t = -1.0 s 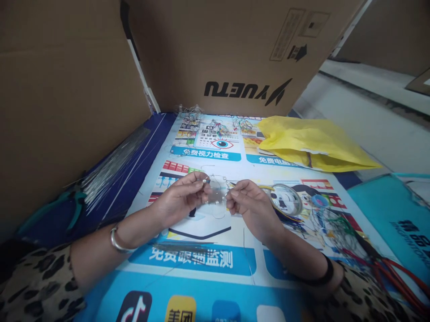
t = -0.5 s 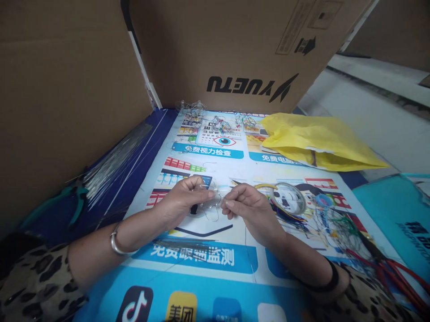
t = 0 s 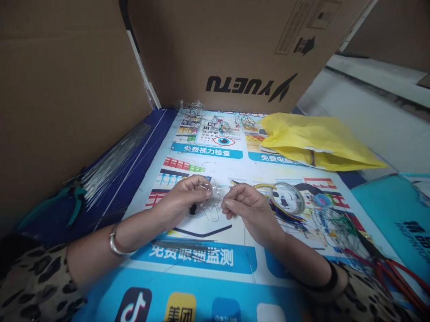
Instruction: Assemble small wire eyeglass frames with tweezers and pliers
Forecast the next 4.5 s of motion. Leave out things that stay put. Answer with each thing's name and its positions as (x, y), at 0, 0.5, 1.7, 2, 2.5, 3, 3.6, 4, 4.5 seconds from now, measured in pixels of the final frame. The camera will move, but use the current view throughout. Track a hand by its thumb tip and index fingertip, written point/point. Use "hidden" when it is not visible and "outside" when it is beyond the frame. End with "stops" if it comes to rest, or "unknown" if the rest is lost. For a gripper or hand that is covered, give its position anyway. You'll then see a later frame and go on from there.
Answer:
small wire eyeglass frame: (214, 199) (218, 199) (221, 198) (222, 197) (223, 196) (222, 197) (220, 196) (216, 199) (215, 200)
left hand: (213, 192)/(210, 190) (211, 190)/(212, 197) (215, 203)/(215, 193) (211, 194)/(214, 191) (212, 186)/(213, 191) (210, 183)/(212, 192) (207, 181)/(210, 190) stops
right hand: (229, 201)/(230, 198) (233, 194)/(229, 194) (240, 190)/(233, 189) (244, 186)/(237, 184) (246, 180)/(240, 180) (244, 180)/(238, 181) (239, 184)/(233, 181) (227, 199)/(226, 185) (227, 198)/(229, 200)

